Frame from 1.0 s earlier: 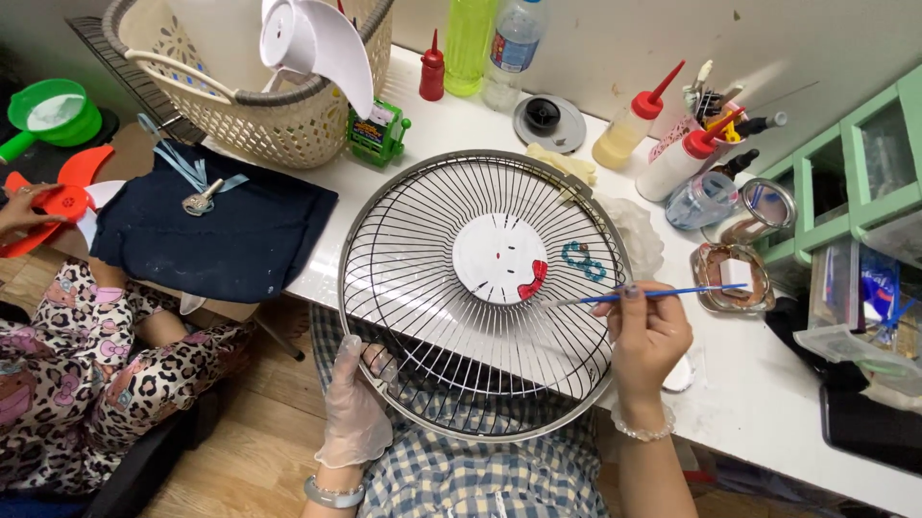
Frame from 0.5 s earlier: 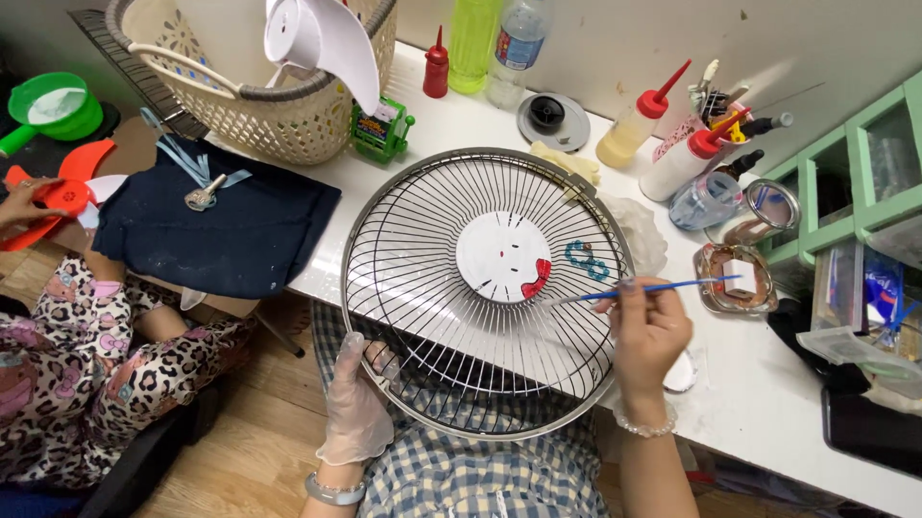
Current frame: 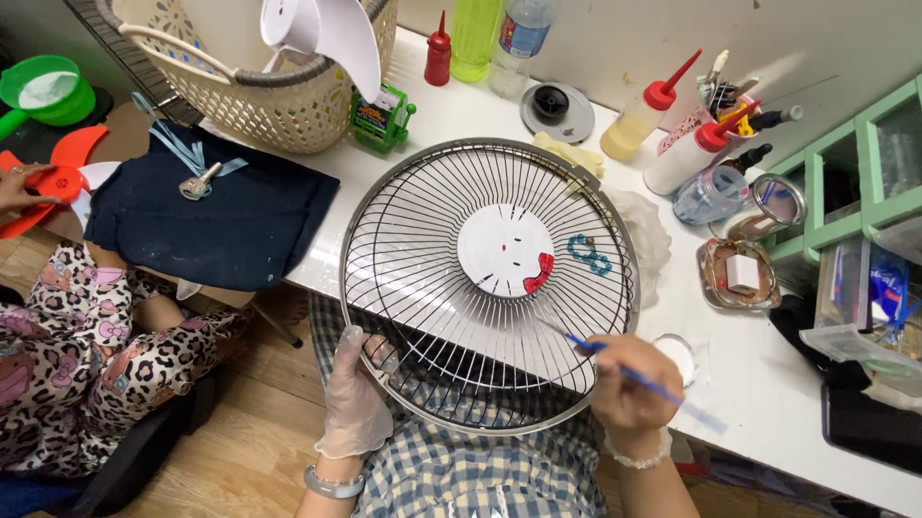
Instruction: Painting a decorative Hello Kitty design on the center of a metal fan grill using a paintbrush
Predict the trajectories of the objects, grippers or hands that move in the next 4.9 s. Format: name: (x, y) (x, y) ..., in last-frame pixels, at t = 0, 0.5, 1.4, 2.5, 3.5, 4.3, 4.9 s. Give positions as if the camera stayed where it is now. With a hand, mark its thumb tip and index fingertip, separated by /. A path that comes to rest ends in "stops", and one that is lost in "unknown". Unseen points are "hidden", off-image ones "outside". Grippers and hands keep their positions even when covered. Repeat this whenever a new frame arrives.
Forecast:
blue paintbrush: (631, 374) (645, 357) (670, 318) (683, 317) (695, 330) (689, 319) (697, 330)
right hand: (611, 349)/(607, 346) (614, 342)/(610, 338) (663, 309)/(654, 309) (667, 312)/(653, 312) (677, 324)/(664, 324) (674, 309)/(669, 308) (682, 318)/(677, 317)

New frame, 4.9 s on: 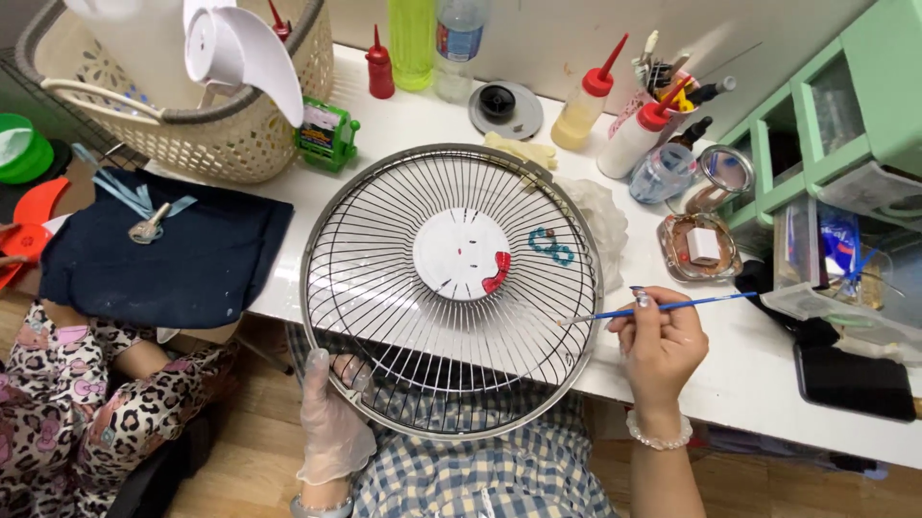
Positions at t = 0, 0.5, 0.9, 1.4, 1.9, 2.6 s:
blue paintbrush: (657, 308) (725, 328) (735, 342) (744, 354) (754, 355) (664, 322)
right hand: (642, 298)/(637, 297) (717, 314)/(713, 313) (725, 330)/(729, 323) (730, 337)/(732, 332) (744, 342)/(748, 341) (643, 314)/(646, 313)

